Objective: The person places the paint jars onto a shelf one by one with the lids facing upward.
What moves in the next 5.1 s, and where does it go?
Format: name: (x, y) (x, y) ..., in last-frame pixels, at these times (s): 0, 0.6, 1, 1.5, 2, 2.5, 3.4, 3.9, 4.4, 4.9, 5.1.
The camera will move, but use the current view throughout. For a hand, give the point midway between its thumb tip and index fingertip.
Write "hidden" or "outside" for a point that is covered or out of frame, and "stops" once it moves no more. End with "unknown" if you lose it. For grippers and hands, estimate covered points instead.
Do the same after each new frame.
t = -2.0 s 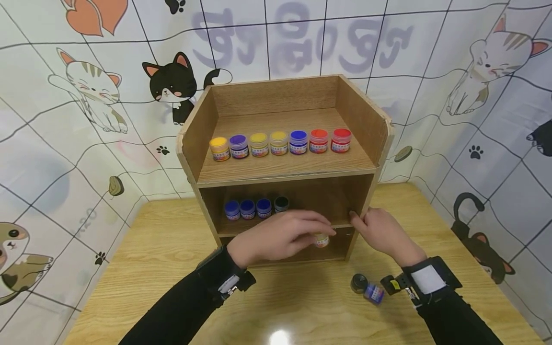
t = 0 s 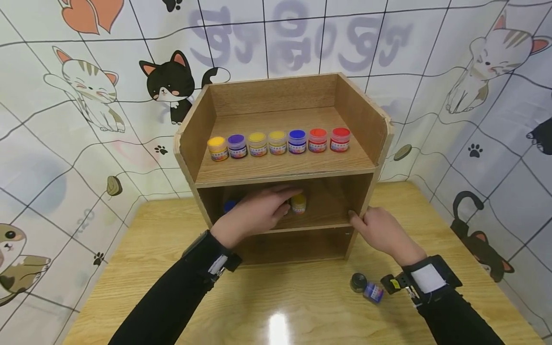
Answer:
dark green paint jar: (358, 282) (358, 282) (358, 282) (358, 282) (358, 282) (358, 282) (351, 267) (347, 271) stops
left hand: (300, 200) (267, 218) (229, 234) (215, 234) (223, 228) (220, 233) (221, 232) stops
right hand: (353, 211) (353, 212) (352, 212) (354, 226) (362, 266) (356, 282) (346, 270) (343, 274) stops

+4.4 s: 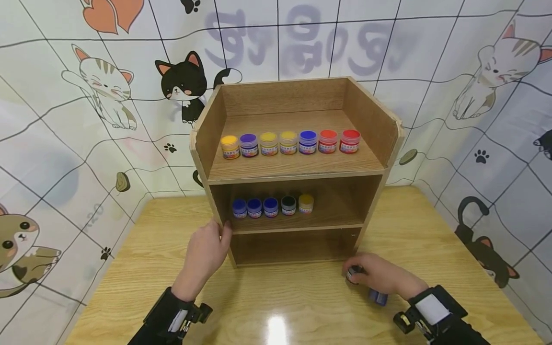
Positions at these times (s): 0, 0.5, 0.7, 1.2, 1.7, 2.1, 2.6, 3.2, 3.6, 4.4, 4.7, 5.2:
dark green paint jar: (354, 274) (352, 276) (352, 276) (342, 259) (333, 237) (330, 217) (326, 203) stops
right hand: (349, 277) (349, 277) (349, 276) (342, 258) (333, 235) (330, 216) (327, 204) (324, 203) (328, 197) (345, 261) (363, 275) (378, 296)

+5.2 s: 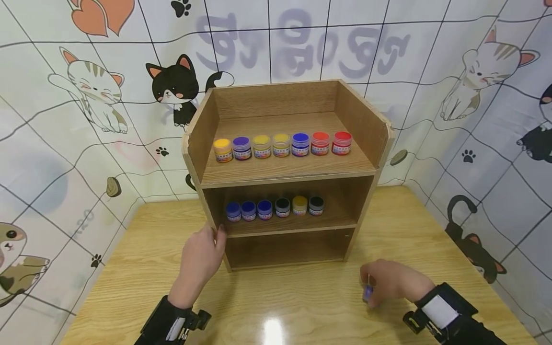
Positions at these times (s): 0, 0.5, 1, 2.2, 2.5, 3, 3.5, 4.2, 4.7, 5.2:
blue paint jar: (370, 293) (368, 291) (364, 277) (357, 276) (355, 277) (350, 279) (343, 270) (339, 250) (336, 223) (333, 208)
right hand: (372, 295) (369, 296) (362, 284) (355, 278) (354, 277) (349, 277) (343, 269) (339, 249) (336, 223) (340, 211)

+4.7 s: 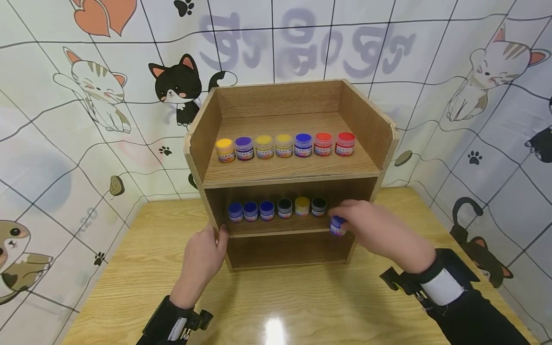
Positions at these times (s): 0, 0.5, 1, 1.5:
blue paint jar: (338, 225) (335, 209) stops
right hand: (339, 224) (343, 213) stops

